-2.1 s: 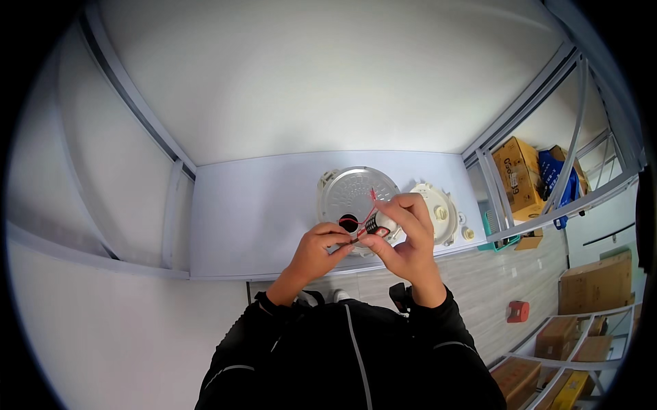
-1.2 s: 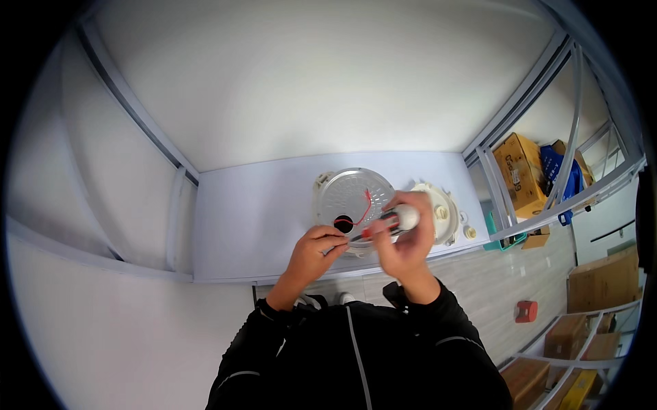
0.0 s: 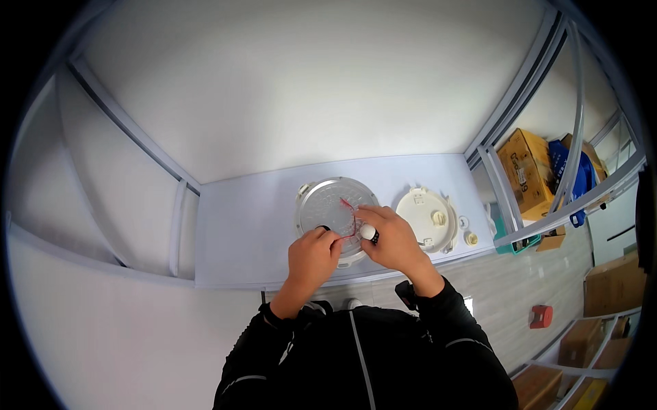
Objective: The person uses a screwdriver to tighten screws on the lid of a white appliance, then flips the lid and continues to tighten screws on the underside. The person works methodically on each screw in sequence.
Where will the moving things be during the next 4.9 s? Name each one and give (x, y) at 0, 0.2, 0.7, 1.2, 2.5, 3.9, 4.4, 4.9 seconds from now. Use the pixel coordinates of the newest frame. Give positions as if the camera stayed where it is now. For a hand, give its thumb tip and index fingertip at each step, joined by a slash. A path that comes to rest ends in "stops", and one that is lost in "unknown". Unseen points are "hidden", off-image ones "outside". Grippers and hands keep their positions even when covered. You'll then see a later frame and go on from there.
stars-and-stripes screwdriver: (368, 234) (376, 230) (403, 231) (440, 258) (450, 242) (452, 226) stops
thin red wire: (355, 221) (361, 218) (402, 218) (438, 256) (460, 221) stops
small white plastic latch: (448, 246) (448, 246) (448, 246) hidden (440, 249) (437, 226) (433, 229) (437, 231)
left hand: (341, 242)/(338, 241) (345, 238)/(342, 238) (372, 252)/(369, 250) (400, 270)/(396, 269) (423, 258)/(423, 253) (399, 225)/(397, 220) (430, 234)/(418, 225) (433, 237)/(424, 223)
right hand: (367, 239)/(356, 213) (371, 235)/(364, 210) (383, 227)/(390, 219) (423, 252)/(432, 247) (448, 250)/(444, 238) (445, 234)/(443, 219) (441, 238)/(438, 225) (444, 241)/(442, 228)

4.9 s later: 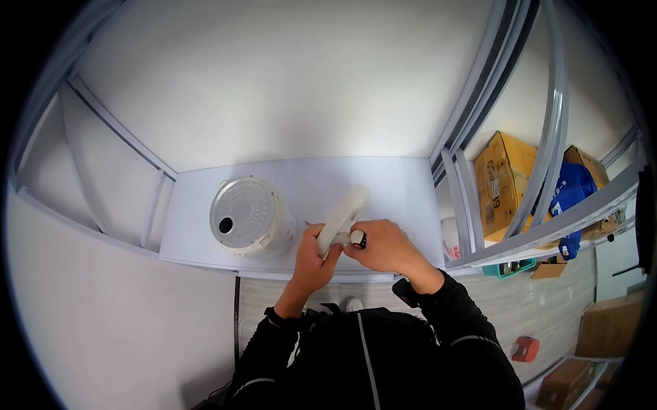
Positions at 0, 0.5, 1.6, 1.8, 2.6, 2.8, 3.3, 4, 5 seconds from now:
stars-and-stripes screwdriver: (358, 239) (360, 242) (363, 240) (363, 240) (373, 236) (413, 213) (396, 234) (391, 227) (387, 238)
round white appliance lid: (342, 219) (346, 223) (343, 213) (346, 211) (340, 201) (336, 212) (331, 221) (329, 217) (332, 212)
small white plastic latch: (342, 239) (344, 243) (326, 237) (327, 237) hidden hidden hidden hidden hidden
left hand: (337, 244)/(326, 228) (335, 249)/(327, 229) (321, 245)/(309, 222) (326, 246)/(312, 221) (320, 245)/(316, 224) (302, 251)/(301, 226) (318, 241)/(303, 218) (318, 245)/(301, 220) (323, 236)/(310, 213)
right hand: (345, 250)/(351, 236) (347, 254)/(353, 240) (338, 250)/(348, 231) (339, 250)/(348, 230) (346, 237)/(355, 211) (385, 208)/(398, 188) (368, 238)/(375, 219) (360, 232)/(370, 217) (365, 234)/(372, 225)

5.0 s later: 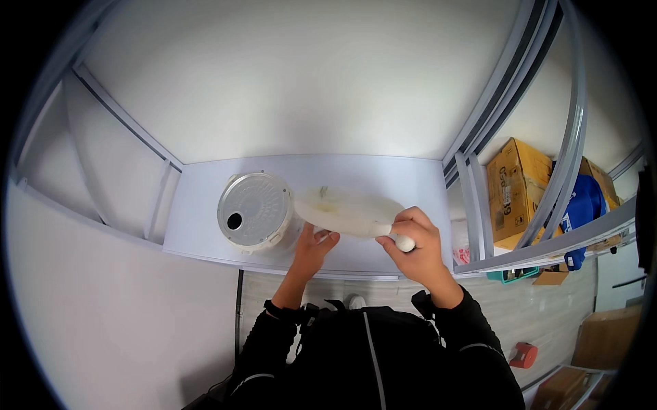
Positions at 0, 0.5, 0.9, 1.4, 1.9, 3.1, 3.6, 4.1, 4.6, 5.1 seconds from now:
stars-and-stripes screwdriver: (402, 242) (366, 257) (398, 245) (446, 241) (465, 258) (464, 290) (464, 268) (432, 256) stops
round white appliance lid: (348, 213) (344, 222) (349, 228) (351, 224) stops
left hand: (335, 235)/(321, 211) (337, 244)/(337, 228) (341, 254)/(336, 235) (342, 251)/(320, 239) (386, 255)/(383, 245) (409, 238)/(408, 237) (386, 231)/(385, 228) (351, 245)/(351, 241) (357, 245)/(359, 241) (358, 243)/(360, 241)
right hand: (380, 237)/(387, 228) (364, 262)/(358, 255) (384, 245)/(383, 235) (431, 234)/(436, 228) (455, 250)/(457, 245) (452, 286)/(459, 282) (452, 263)/(458, 258) (418, 255)/(421, 246) (426, 256)/(430, 248) (420, 256)/(425, 248)

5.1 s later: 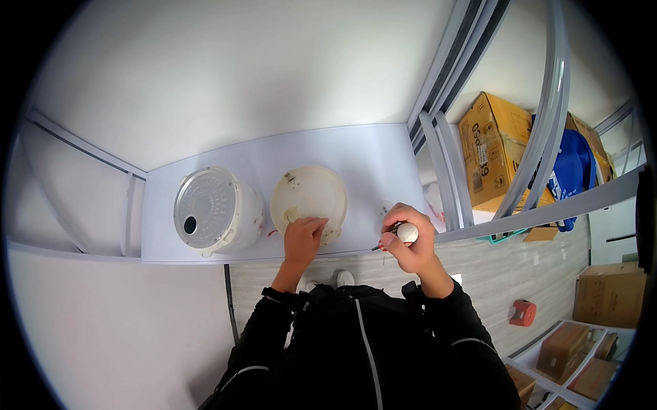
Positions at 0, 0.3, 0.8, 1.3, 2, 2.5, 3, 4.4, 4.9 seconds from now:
stars-and-stripes screwdriver: (399, 234) (400, 235) (389, 238) (358, 235) (366, 243) (364, 245) (361, 244) (356, 236) (359, 243)
round white appliance lid: (309, 205) (309, 205) (313, 207) (321, 206) (325, 206) stops
left hand: (323, 225)/(325, 222) (323, 226)/(326, 222) (329, 229)/(331, 223) (335, 232)/(336, 223) (339, 232)/(340, 225) (340, 232)/(342, 225) (341, 232)/(343, 226) stops
right hand: (382, 236)/(386, 226) (381, 237)/(385, 227) (373, 235)/(379, 224) (346, 243)/(356, 227) (358, 250)/(369, 235) (359, 252)/(368, 238) (357, 250)/(367, 236) (356, 244)/(370, 226) (359, 250)/(377, 238)

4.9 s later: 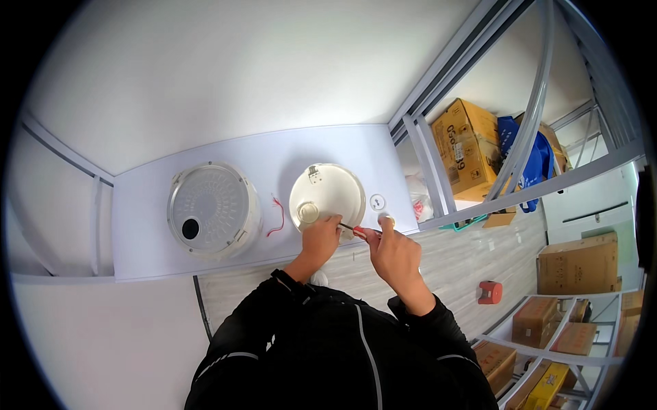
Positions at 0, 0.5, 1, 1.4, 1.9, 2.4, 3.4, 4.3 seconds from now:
stars-and-stripes screwdriver: (365, 234) (367, 232) (367, 236) (367, 239) (368, 237) (394, 232) (443, 229) (424, 216)
left hand: (339, 230)/(340, 218) (339, 229)/(340, 218) (339, 230)/(340, 218) (339, 228)/(341, 217) (339, 229)/(340, 216) (335, 229)/(338, 217) (365, 209)/(362, 211) (337, 219)/(335, 217)
right hand: (367, 241)/(382, 228) (369, 235)/(385, 218) (368, 235)/(380, 220) (367, 245)/(379, 223) (367, 244)/(376, 228) (390, 238)/(401, 226) (440, 238)/(448, 222) (422, 226)/(433, 208)

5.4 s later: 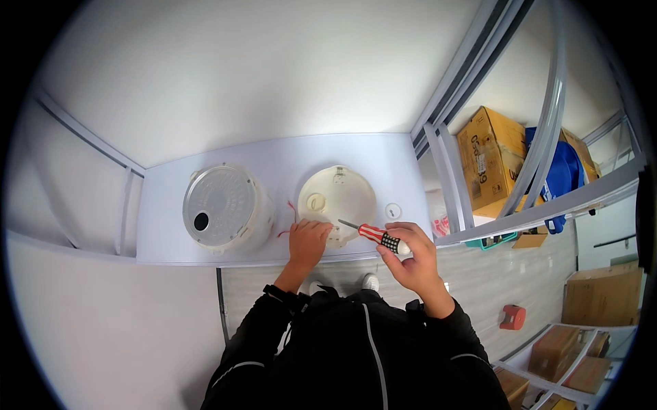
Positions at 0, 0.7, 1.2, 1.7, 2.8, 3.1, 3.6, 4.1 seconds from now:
round white appliance lid: (337, 204) (337, 205) (342, 203) (345, 202) (348, 201) stops
left hand: (329, 230)/(329, 227) (337, 234)/(337, 229) (344, 231)/(345, 227) (350, 231)/(349, 225) (353, 231)/(352, 226) stops
right hand: (379, 248)/(390, 232) (380, 249)/(388, 231) (382, 250)/(388, 232) (389, 249)/(394, 232) (378, 248)/(372, 230) (380, 239)/(384, 217) (377, 238)/(388, 215) (381, 240)/(392, 218)

